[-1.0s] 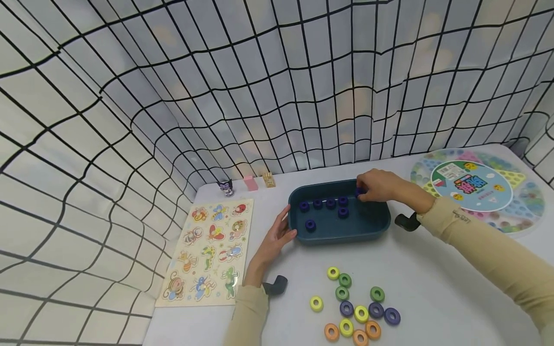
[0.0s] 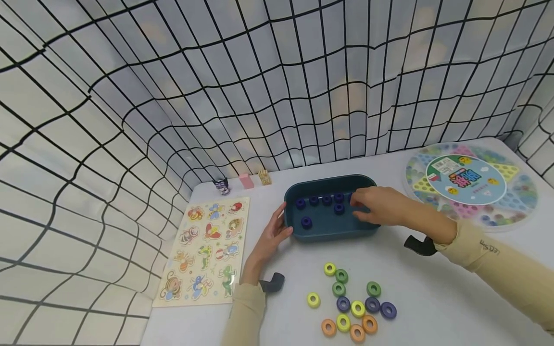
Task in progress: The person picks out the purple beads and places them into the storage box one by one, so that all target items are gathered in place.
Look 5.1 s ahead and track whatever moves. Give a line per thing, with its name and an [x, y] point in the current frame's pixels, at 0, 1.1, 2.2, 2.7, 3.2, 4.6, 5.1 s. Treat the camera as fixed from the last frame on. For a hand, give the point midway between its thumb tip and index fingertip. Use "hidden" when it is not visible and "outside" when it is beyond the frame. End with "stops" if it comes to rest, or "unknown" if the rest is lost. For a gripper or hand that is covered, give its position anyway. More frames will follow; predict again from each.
purple ring bead: [388, 309] [388, 309] [393, 314] [396, 285] [378, 245] [307, 205] [307, 212]
right hand: [343, 212] [369, 293] [378, 318] [382, 290] [362, 248] [294, 211] [301, 210]

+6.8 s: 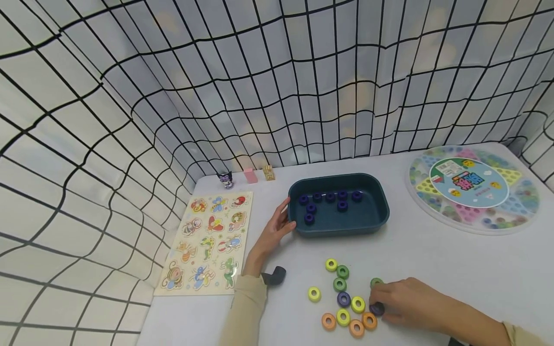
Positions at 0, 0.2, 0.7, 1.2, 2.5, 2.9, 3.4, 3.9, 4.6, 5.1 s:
purple ring bead: [377, 309] [383, 313] [398, 297] [386, 243] [324, 201] [325, 208] stops
right hand: [366, 313] [370, 316] [383, 300] [372, 247] [312, 205] [311, 205] [315, 227] [325, 258] [334, 301] [334, 303]

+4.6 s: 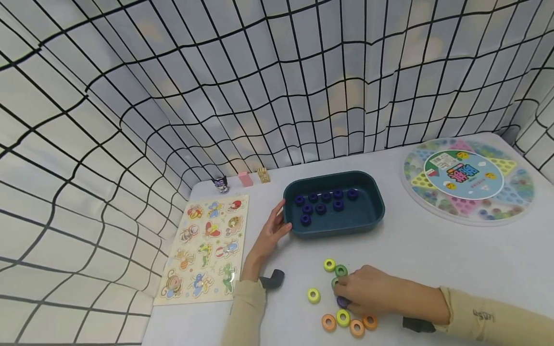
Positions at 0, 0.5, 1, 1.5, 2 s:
purple ring bead: [343, 301] [343, 303] [352, 274] [355, 222] [346, 194]
right hand: [332, 302] [332, 304] [340, 275] [342, 227] [335, 201]

